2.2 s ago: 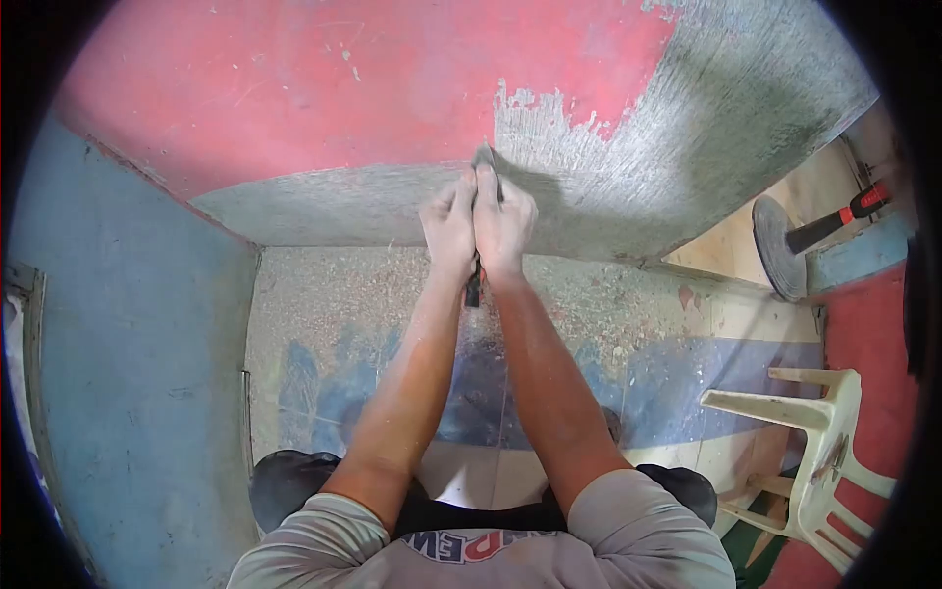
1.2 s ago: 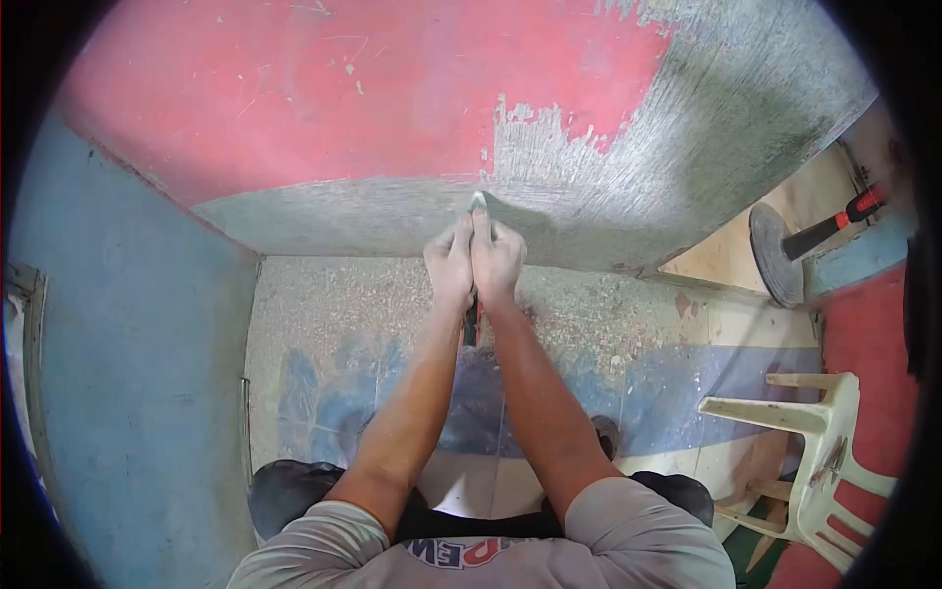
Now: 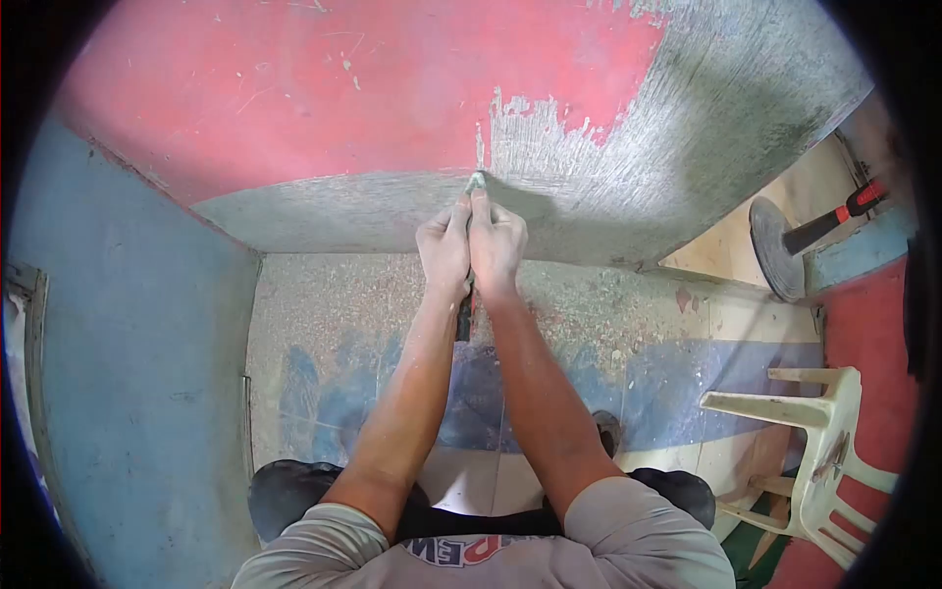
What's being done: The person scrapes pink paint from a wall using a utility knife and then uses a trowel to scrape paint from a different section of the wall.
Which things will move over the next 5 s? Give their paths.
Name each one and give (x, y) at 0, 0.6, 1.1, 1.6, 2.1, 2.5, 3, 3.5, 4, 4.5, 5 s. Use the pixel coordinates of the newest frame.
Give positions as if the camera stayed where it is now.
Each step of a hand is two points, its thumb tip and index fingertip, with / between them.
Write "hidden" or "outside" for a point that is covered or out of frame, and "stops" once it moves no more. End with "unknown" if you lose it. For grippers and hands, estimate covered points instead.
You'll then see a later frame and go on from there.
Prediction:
pointed trowel with black and orange handle: (469, 256) (474, 216) (478, 222) (474, 247) (480, 267) (474, 244) (477, 256) (476, 243) (469, 207) (473, 220) (478, 248)
left hand: (463, 191)/(475, 205) (465, 163)/(479, 181) (468, 162)/(486, 179) (466, 197)/(478, 211) (475, 212)/(482, 221) (468, 186)/(479, 196) (470, 190)/(483, 193) (461, 180)/(477, 183) (461, 148)/(478, 155) (464, 149)/(479, 156) (469, 176)/(485, 179)
right hand: (481, 178)/(476, 208) (485, 148)/(481, 175) (490, 148)/(484, 177) (483, 182)/(478, 206) (490, 199)/(487, 222) (483, 170)/(484, 201) (488, 177)/(483, 207) (482, 164)/(479, 194) (481, 127)/(477, 160) (486, 134)/(481, 170) (492, 161)/(485, 192)

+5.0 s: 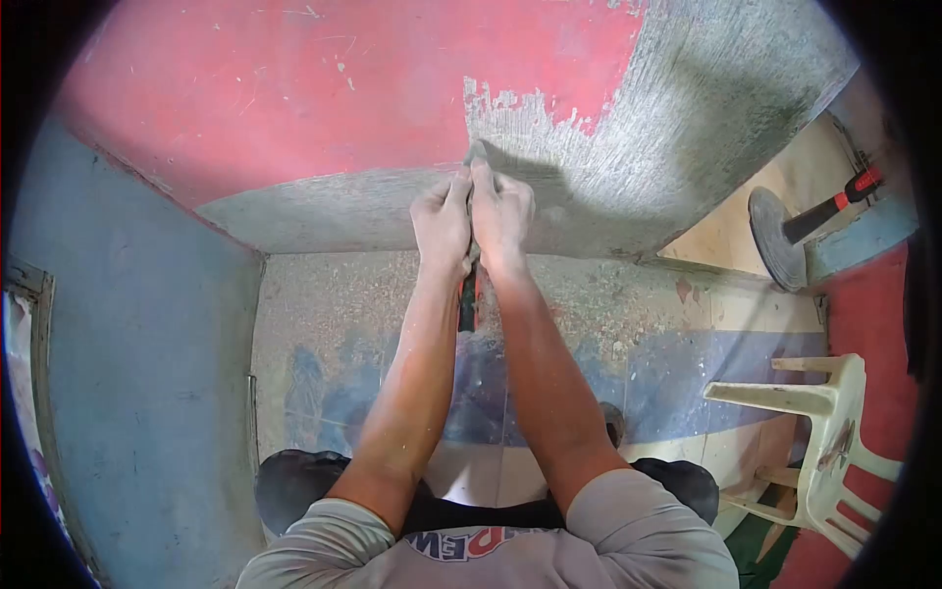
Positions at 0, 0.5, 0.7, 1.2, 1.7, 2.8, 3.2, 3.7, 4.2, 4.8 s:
pointed trowel with black and orange handle: (473, 239) (477, 213) (469, 201) (459, 242) (459, 237) (450, 220) (452, 239) (440, 184) (448, 196) (457, 247)
left hand: (462, 170)/(478, 172) (467, 146)/(480, 149) (461, 138)/(474, 141) (451, 186)/(466, 195) (447, 187)/(462, 201) (443, 165)/(457, 183) (444, 173)/(460, 186) (430, 128)/(445, 150) (432, 129)/(451, 140) (444, 179)/(463, 193)
right hand: (483, 154)/(478, 185) (481, 127)/(482, 158) (478, 120)/(473, 153) (465, 175)/(468, 201) (463, 171)/(462, 199) (461, 150)/(459, 181) (462, 162)/(460, 192) (449, 107)/(448, 142) (453, 111)/(451, 145) (465, 171)/(461, 201)

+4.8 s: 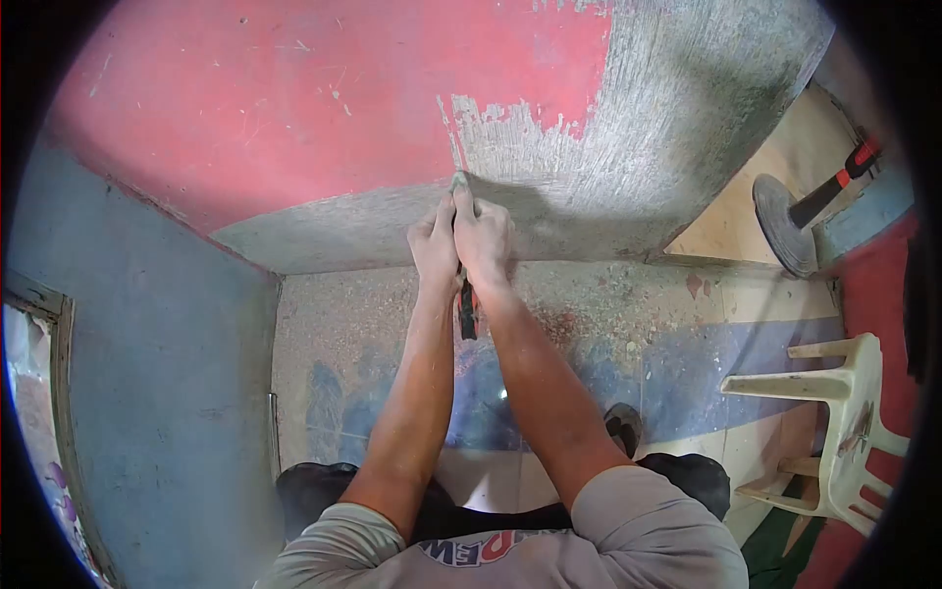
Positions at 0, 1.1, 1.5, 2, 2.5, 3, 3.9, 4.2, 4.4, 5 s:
pointed trowel with black and orange handle: (461, 258) (469, 265) (463, 242) (473, 273) (467, 250) (454, 220) (446, 198) (455, 234) (446, 214) (464, 238)
left hand: (444, 193)/(463, 205) (459, 221)/(470, 226) (452, 196)/(464, 203) (461, 219)/(470, 230) (455, 192)/(461, 191) (436, 158)/(449, 165) (429, 141)/(449, 155) (440, 169)/(455, 174) (430, 147)/(442, 148) (450, 175)/(464, 173)
right hand: (462, 184)/(462, 214) (471, 208)/(474, 228) (463, 180)/(469, 204) (473, 203)/(475, 225) (469, 179)/(471, 211) (453, 135)/(456, 170) (446, 122)/(448, 161) (454, 156)/(458, 189) (445, 128)/(447, 163) (468, 159)/(464, 189)

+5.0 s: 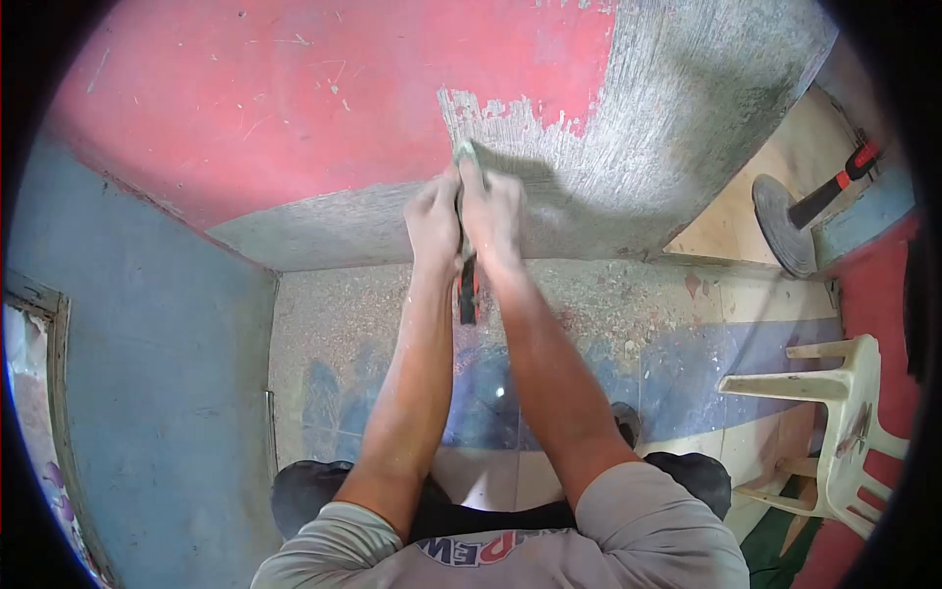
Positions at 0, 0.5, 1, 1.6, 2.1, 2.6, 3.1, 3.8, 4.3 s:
pointed trowel with black and orange handle: (464, 236) (455, 203) (452, 192) (462, 230) (458, 240) (459, 239) (456, 235) (455, 215) (452, 218)
left hand: (450, 171)/(464, 169) (441, 141)/(459, 145) (438, 131)/(451, 132) (443, 196)/(463, 199) (444, 223)/(465, 230) (457, 231)/(472, 232) (445, 223)/(461, 222) (444, 203)/(458, 201) (440, 208)/(455, 204)
right hand: (468, 156)/(464, 186) (459, 120)/(462, 152) (452, 108)/(448, 141) (458, 235)/(458, 229) (460, 233)/(449, 236) (466, 226)/(454, 238) (461, 224)/(457, 231) (460, 209)/(452, 209) (454, 207)/(448, 204)

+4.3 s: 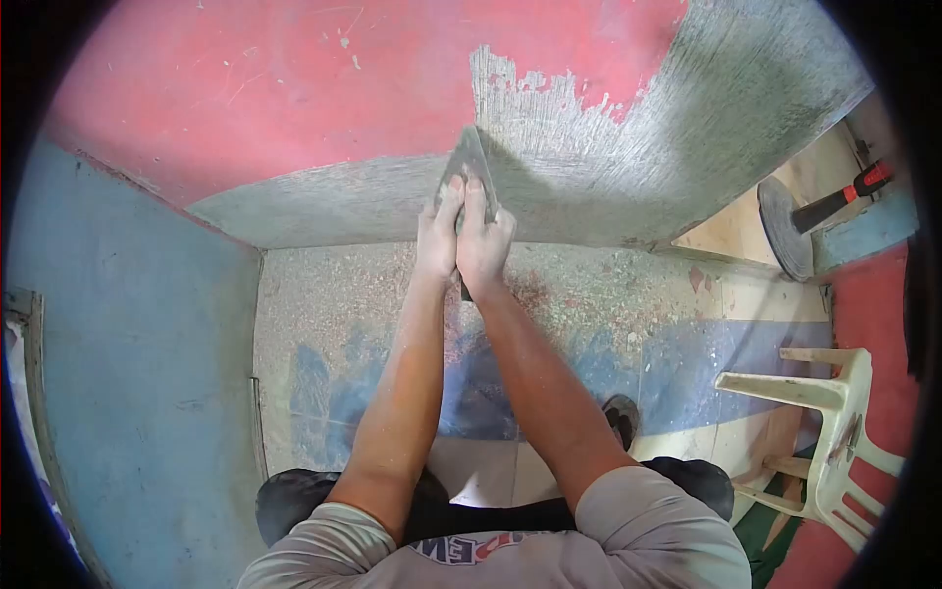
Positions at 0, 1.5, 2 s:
pointed trowel with black and orange handle: (467, 199) (464, 239) (462, 219)
left hand: (454, 187)/(468, 183) (458, 213)/(467, 207) (448, 202)/(461, 198)
right hand: (472, 187)/(462, 183) (466, 212)/(462, 199) (465, 199)/(456, 201)

